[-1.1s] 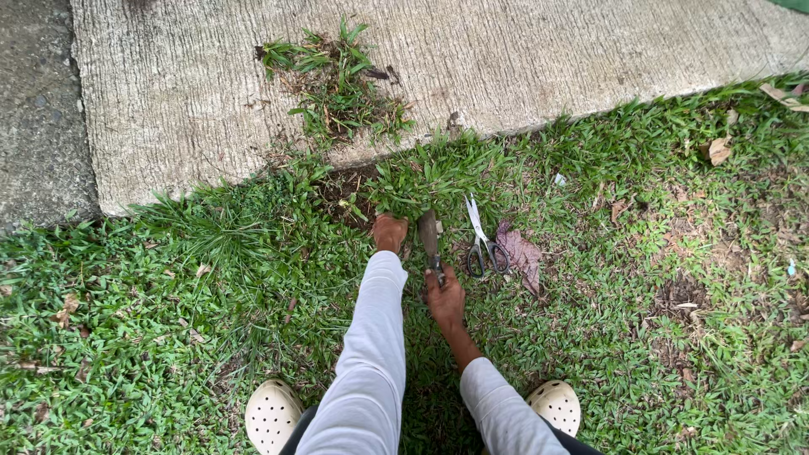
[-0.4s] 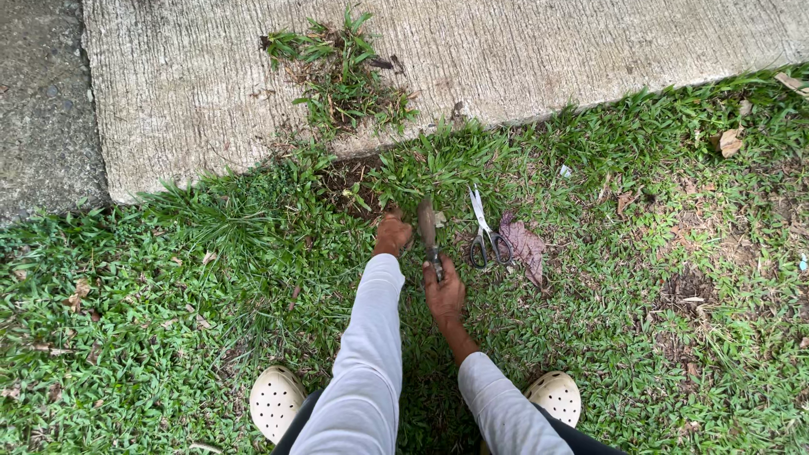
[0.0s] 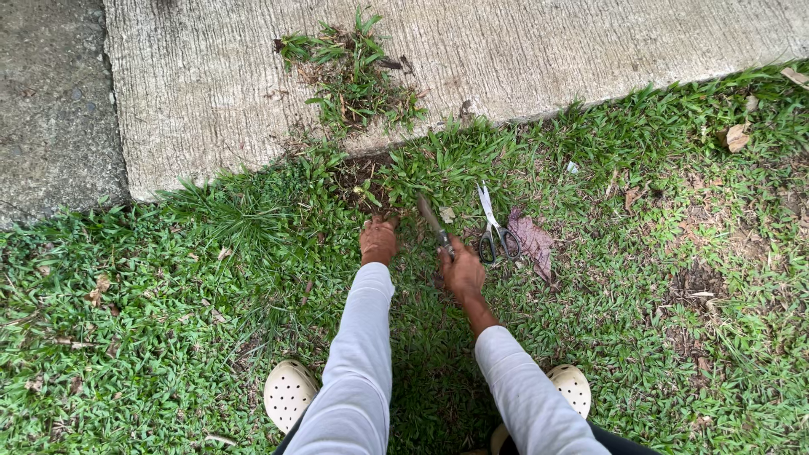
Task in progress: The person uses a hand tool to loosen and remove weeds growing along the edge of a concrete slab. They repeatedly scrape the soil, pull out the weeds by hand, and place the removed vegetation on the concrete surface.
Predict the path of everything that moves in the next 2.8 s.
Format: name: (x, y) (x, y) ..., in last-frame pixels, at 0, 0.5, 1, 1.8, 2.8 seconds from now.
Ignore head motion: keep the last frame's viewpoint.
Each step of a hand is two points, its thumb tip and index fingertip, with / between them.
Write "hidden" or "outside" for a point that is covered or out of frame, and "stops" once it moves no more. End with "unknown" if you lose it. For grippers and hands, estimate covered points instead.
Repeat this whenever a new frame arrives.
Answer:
metal hand trowel: (434, 224) (430, 235) (422, 238) (417, 238) (403, 220)
left hand: (389, 244)/(394, 220) (405, 227)/(397, 217) (406, 217)/(399, 219) (390, 228)/(390, 224) (380, 211)/(383, 207)
right hand: (439, 252)/(447, 238) (429, 265)/(438, 260) (423, 265)/(426, 263) (422, 266)/(424, 263) (406, 251)/(414, 243)

